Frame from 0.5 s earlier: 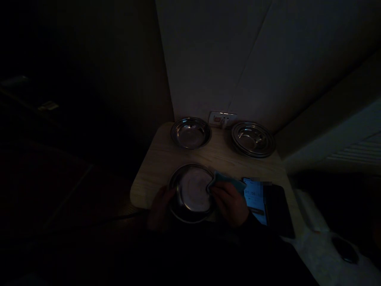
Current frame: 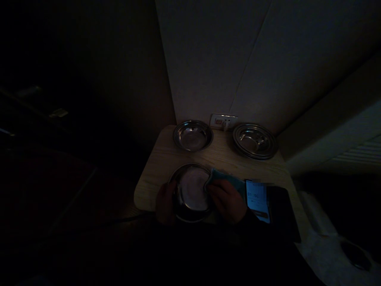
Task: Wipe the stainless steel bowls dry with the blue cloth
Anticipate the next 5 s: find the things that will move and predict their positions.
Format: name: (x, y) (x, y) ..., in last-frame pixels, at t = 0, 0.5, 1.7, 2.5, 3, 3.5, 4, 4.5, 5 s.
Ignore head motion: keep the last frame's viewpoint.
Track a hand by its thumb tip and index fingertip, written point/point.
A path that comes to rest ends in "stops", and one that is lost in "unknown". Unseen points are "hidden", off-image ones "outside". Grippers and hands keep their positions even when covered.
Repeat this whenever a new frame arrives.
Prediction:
blue cloth: (225, 181) (208, 174) (201, 167) (201, 164) (205, 183) (203, 177) (213, 174) (221, 184) (213, 186)
right hand: (211, 192)/(204, 187) (189, 188)/(185, 185) (186, 185)/(182, 183) (186, 184)/(183, 183) (185, 194)/(179, 195) (184, 194)/(179, 192) (212, 177)/(207, 176) (209, 198)/(203, 195) (195, 200)/(189, 197)

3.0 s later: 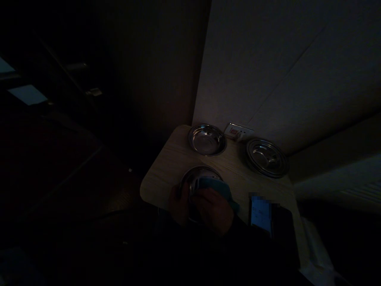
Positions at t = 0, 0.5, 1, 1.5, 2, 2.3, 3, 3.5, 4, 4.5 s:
stainless steel bowl: (201, 193) (199, 193) (202, 193) (204, 194) (207, 194) (204, 195) (206, 196) stops
blue cloth: (215, 188) (215, 181) (225, 180) (231, 191) (225, 192) (221, 173) (226, 188) (220, 170) (221, 172) (228, 194)
right hand: (195, 195)/(189, 194) (194, 194)/(188, 191) (223, 183)/(218, 180) (218, 203)/(211, 198) (206, 202)/(200, 198) (208, 184)/(202, 182) (208, 187)/(201, 186) (209, 186)/(203, 186) (208, 185)/(203, 186) (207, 202)/(202, 203)

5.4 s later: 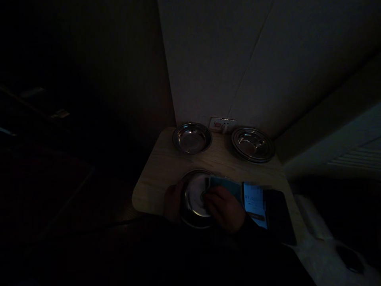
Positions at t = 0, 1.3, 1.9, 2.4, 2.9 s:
blue cloth: (224, 188) (210, 179) (208, 171) (209, 173) (203, 165)
left hand: (182, 180)/(185, 186) (179, 181)/(180, 185) (179, 181)/(181, 184) (178, 181)/(181, 183) (175, 183)/(176, 184)
right hand: (206, 200)/(201, 197) (189, 185)/(185, 186) (191, 187)/(186, 188) (189, 185)/(185, 185) (190, 179)/(187, 180)

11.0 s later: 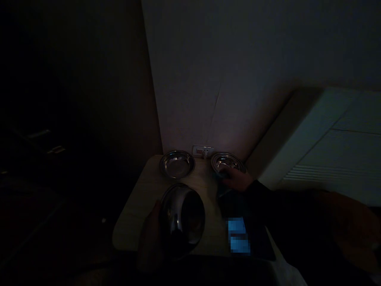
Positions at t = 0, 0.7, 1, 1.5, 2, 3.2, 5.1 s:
stainless steel bowl: hidden (180, 204) (182, 209) (179, 211) (188, 215) (189, 219) (188, 223)
blue cloth: (224, 183) (201, 191) (199, 203) (219, 183) (202, 207) (195, 212) (175, 228)
right hand: (219, 181)/(218, 174) (214, 190)/(214, 182) (209, 219)/(200, 203) (233, 189)/(228, 179) (214, 211)/(205, 202) (199, 209)/(189, 202) (174, 243)/(162, 234)

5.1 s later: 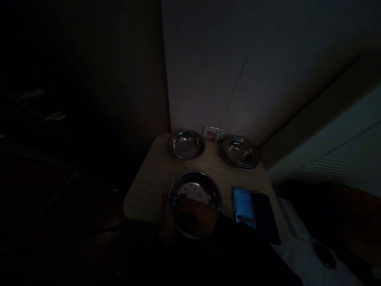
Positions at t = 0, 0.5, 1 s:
stainless steel bowl: (194, 203) (202, 198) (197, 194)
blue cloth: (183, 207) (186, 186) (177, 195)
left hand: (168, 196)/(174, 192) (180, 203)/(177, 191) (168, 193)/(180, 185)
right hand: (181, 220)/(169, 211) (187, 188)/(184, 175) (178, 205)/(167, 193)

